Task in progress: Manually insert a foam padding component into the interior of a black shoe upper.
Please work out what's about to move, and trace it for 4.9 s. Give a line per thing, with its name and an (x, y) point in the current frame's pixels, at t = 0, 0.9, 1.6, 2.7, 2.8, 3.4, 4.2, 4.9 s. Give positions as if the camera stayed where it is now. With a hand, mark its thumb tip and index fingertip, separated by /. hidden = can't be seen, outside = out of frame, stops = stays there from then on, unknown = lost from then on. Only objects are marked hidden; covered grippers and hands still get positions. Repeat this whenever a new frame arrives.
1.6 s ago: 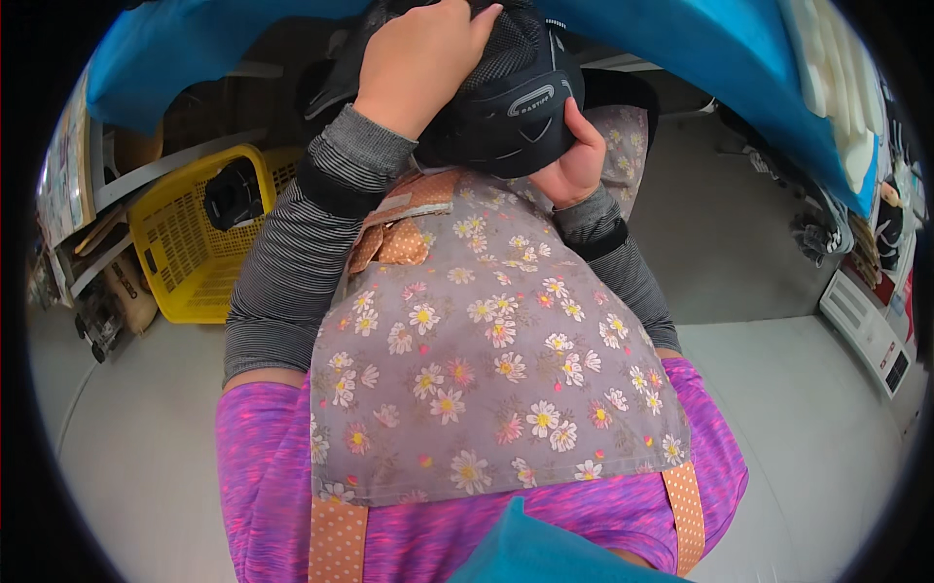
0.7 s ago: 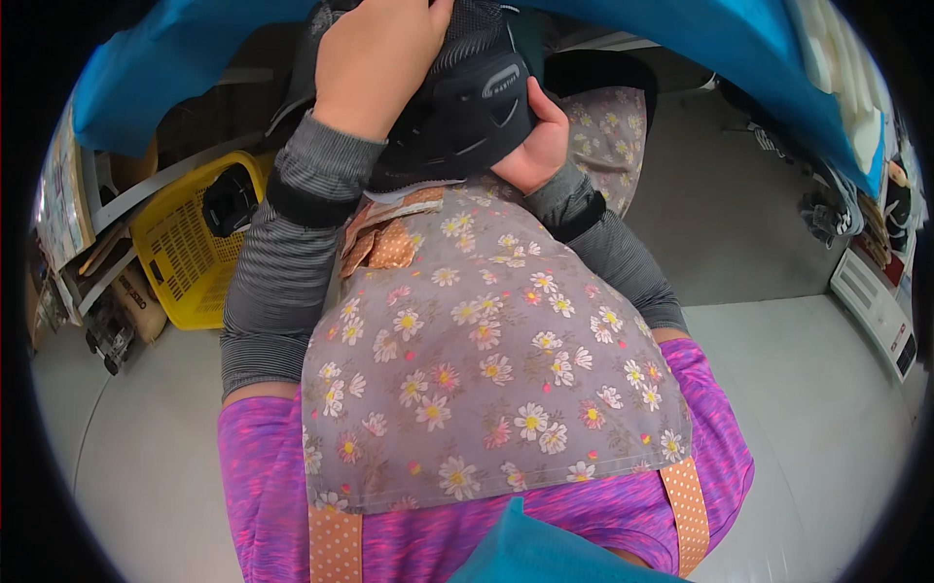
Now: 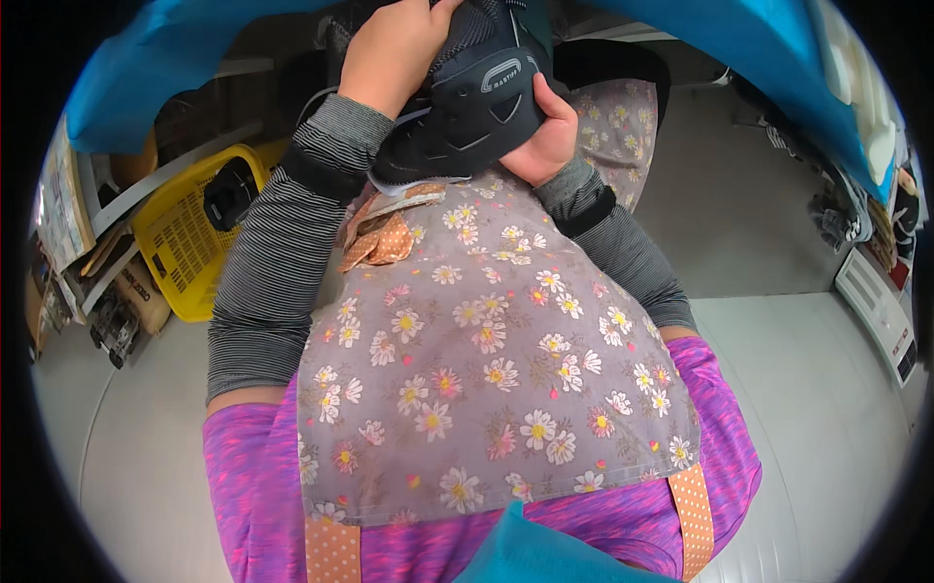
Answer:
black shoe upper: (460, 90) (470, 95) (470, 95) (480, 90) (478, 91) (478, 87) (477, 80) (488, 82)
left hand: (440, 16)/outside outside/(413, 15) (456, 5)/(440, 4) outside outside/(425, 1) (453, 2)/outside (436, 18)/outside outside

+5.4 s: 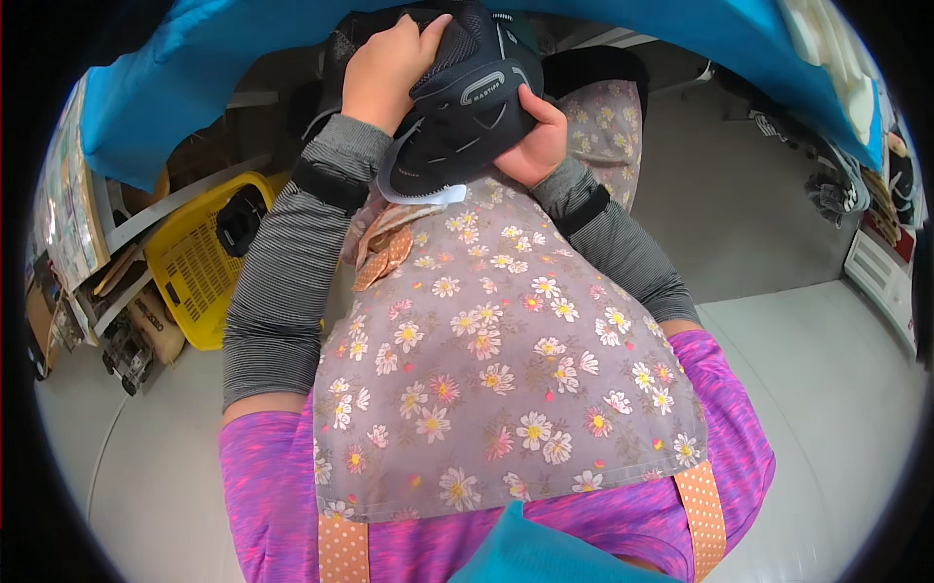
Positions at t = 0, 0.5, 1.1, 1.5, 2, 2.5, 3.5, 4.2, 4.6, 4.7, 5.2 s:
black shoe upper: (460, 95) (468, 92) (461, 93) (462, 94) (462, 93) (455, 95) (464, 94) (469, 46) hidden hidden hidden
left hand: (422, 39)/(427, 15) (428, 0)/(398, 12) (414, 39)/(412, 23) (427, 11)/(394, 34) (404, 38)/(425, 11) (390, 34)/outside (431, 23)/(422, 10) outside/(321, 6) unknown
right hand: (523, 80)/(475, 68) (524, 82)/(475, 70) (517, 85)/(470, 75) (520, 78)/(475, 67) (521, 82)/(474, 71) (528, 67)/(476, 58) (533, 64)/(486, 58) (667, 110)/outside unknown

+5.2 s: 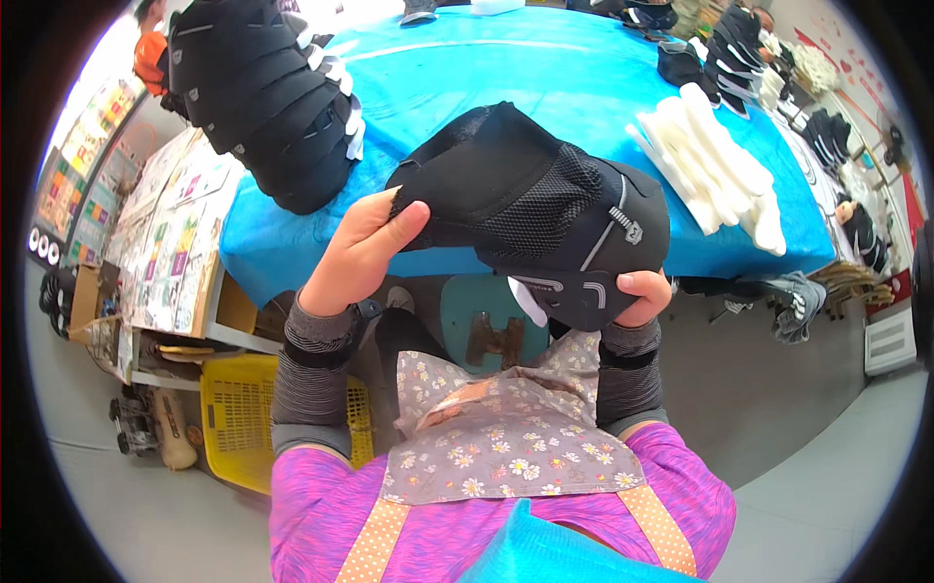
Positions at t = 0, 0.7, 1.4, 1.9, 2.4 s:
black shoe upper: (540, 211) (552, 228) (531, 221) (504, 234) (470, 300)
left hand: (418, 201)/(449, 191) (445, 124)/(468, 175) (439, 206)/(449, 163) (428, 189)/(428, 183) (375, 235)/(391, 200)
right hand: (634, 280)/(609, 199) (635, 314)/(617, 227) (554, 312)/(559, 277) (554, 280)/(546, 264) (622, 276)/(535, 262)

